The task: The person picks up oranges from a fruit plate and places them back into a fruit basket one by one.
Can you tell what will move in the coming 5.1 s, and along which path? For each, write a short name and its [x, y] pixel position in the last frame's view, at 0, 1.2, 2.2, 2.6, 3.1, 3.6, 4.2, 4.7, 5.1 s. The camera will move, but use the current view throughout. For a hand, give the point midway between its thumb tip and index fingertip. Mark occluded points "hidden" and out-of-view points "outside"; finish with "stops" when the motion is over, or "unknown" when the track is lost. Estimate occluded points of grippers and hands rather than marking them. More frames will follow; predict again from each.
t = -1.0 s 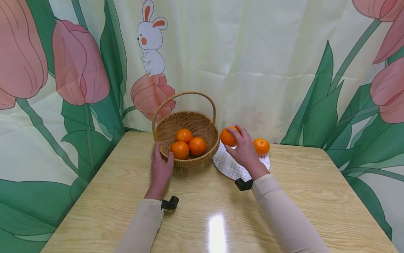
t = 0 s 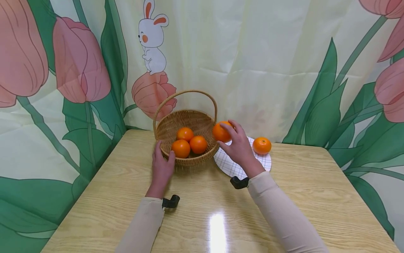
orange: [222, 131] [207, 135] [200, 144] [199, 149] [194, 152] stops
right hand: [221, 134] [206, 137] [200, 144] [200, 145] [212, 144] [221, 142] [231, 141] [238, 141] [242, 140]

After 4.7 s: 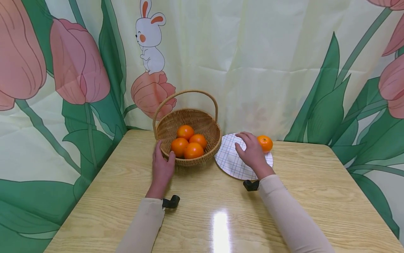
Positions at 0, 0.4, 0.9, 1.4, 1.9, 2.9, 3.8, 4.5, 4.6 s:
orange: [264, 144] [264, 144] [264, 144] [264, 144] [264, 144] [261, 143] [257, 144] [249, 138] [248, 137]
right hand: [238, 140] [242, 139] [246, 139] [249, 138] [255, 138] [259, 143] [255, 143] [247, 136] [245, 135]

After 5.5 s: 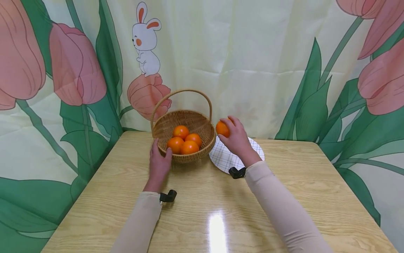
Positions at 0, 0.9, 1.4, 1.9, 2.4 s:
orange: [224, 129] [213, 129] [206, 131] [204, 134] [205, 138]
right hand: [222, 127] [210, 129] [203, 132] [201, 134] [203, 136]

